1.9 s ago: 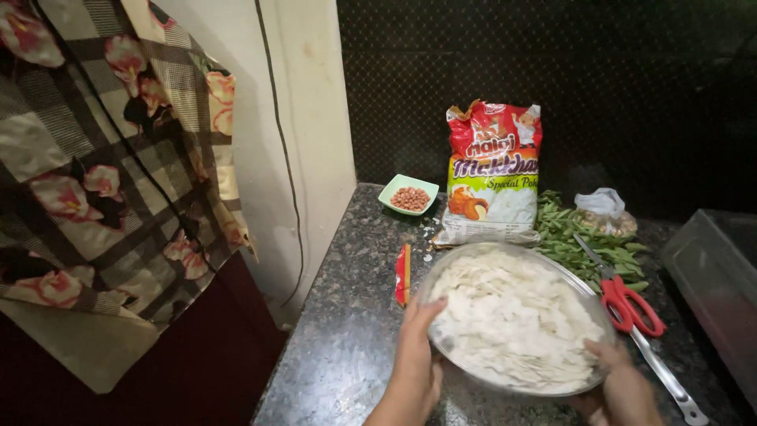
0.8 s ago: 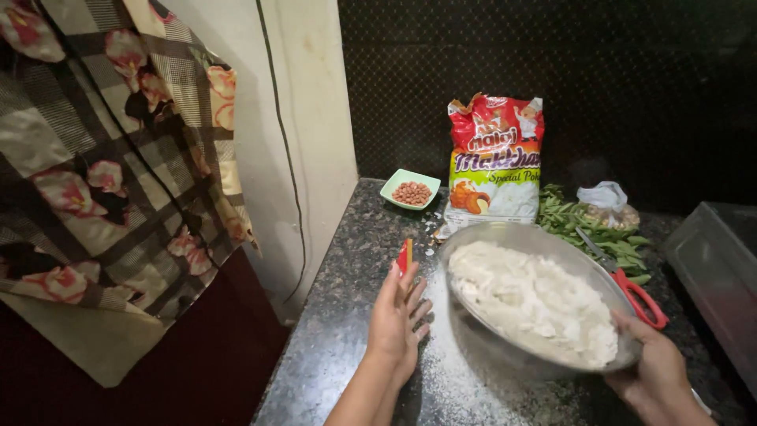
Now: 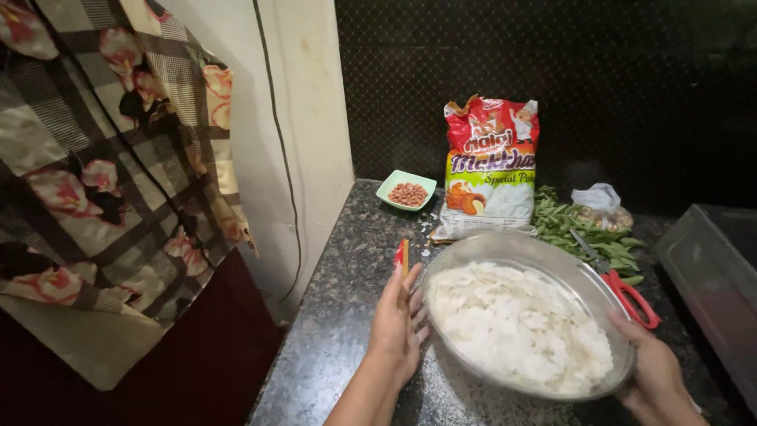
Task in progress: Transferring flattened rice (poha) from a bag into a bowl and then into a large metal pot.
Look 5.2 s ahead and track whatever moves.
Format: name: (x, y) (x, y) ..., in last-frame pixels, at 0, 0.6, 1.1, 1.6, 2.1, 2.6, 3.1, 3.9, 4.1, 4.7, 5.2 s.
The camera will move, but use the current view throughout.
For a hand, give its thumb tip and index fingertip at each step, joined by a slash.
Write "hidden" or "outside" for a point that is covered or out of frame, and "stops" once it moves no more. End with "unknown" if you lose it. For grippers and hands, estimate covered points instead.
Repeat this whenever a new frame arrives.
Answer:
round metal sieve with poha: (529, 315) (532, 308) (522, 315) (521, 337) (521, 336) (514, 334) (520, 337) (518, 337) (517, 334) (507, 316) (515, 338)
left hand: (396, 269)/(422, 268) (399, 269)/(424, 269) (395, 271)/(421, 270) (426, 284)/(455, 287) (435, 292)/(453, 294) (420, 292)/(444, 296) (428, 293)/(454, 292) (423, 289)/(447, 291) (421, 288)/(447, 289) (408, 270)/(440, 268) (384, 261)/(410, 258)
right hand: (613, 316)/(584, 317) (614, 313)/(588, 314) (609, 313)/(579, 314) (603, 311)/(572, 314) (494, 309)/(514, 268) (514, 396)/(491, 301) (490, 350)/(479, 287) (504, 315)/(504, 272) (504, 307)/(507, 283) (580, 291)/(550, 294) (589, 300)/(558, 309)

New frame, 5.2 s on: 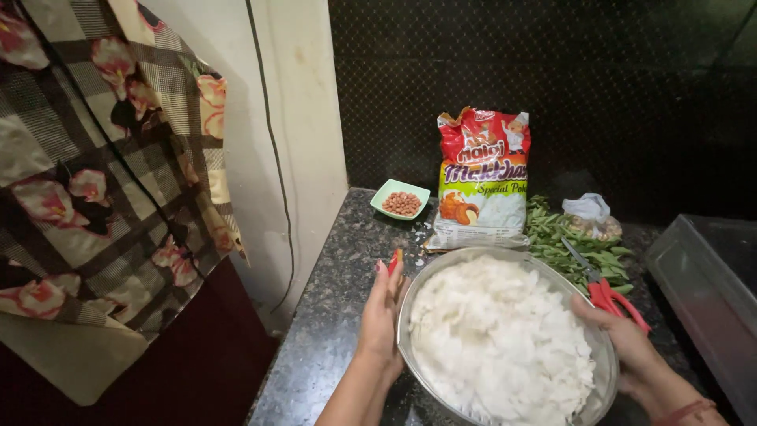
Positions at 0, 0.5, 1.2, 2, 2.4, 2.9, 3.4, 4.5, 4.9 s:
round metal sieve with poha: (507, 341) (515, 339) (514, 320) (514, 334) (515, 336) (521, 322) (521, 333) (503, 319) (516, 325)
left hand: (378, 266)/(403, 262) (383, 271)/(411, 268) (381, 272)/(407, 271) (385, 274)/(412, 273) (417, 284)/(440, 288) (431, 304)/(442, 297) (386, 284)/(402, 278) (427, 294)/(440, 288) (385, 275)/(397, 282)
right hand: (578, 301)/(549, 310) (591, 304)/(566, 315) (583, 306)/(558, 314) (582, 311)/(556, 317) (578, 307)/(553, 315) (588, 309)/(560, 305) (583, 310)/(555, 314) (565, 298)/(536, 308) (584, 310)/(564, 315)

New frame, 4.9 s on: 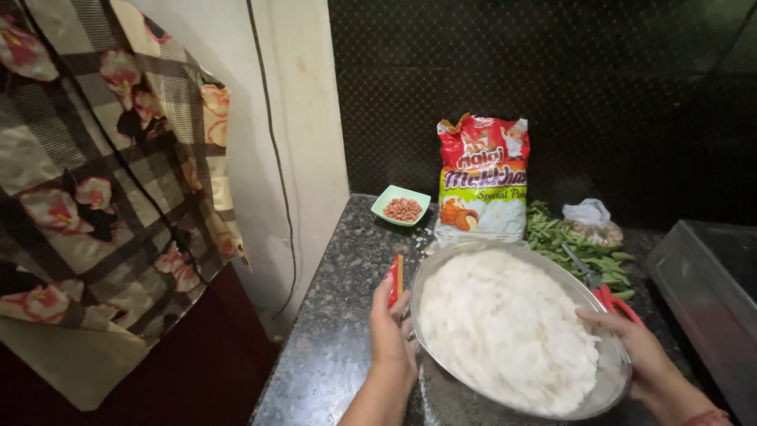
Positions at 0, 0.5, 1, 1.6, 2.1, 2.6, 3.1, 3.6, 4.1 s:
round metal sieve with poha: (519, 330) (520, 349) (526, 312) (520, 304) (528, 327) (527, 341) (524, 340) (528, 308) (523, 332)
left hand: (389, 279)/(401, 287) (398, 276)/(434, 287) (427, 280)/(422, 275) (388, 270)/(399, 267) (386, 269)/(400, 266) (390, 272)/(399, 268) (390, 271)/(403, 270) stops
right hand: (588, 316)/(568, 320) (579, 321)/(559, 331) (597, 302)/(570, 301) (591, 296)/(563, 300) (604, 300)/(573, 304) (604, 303)/(577, 308) (598, 300)/(566, 310) (608, 297)/(581, 300) (595, 301)/(565, 310)

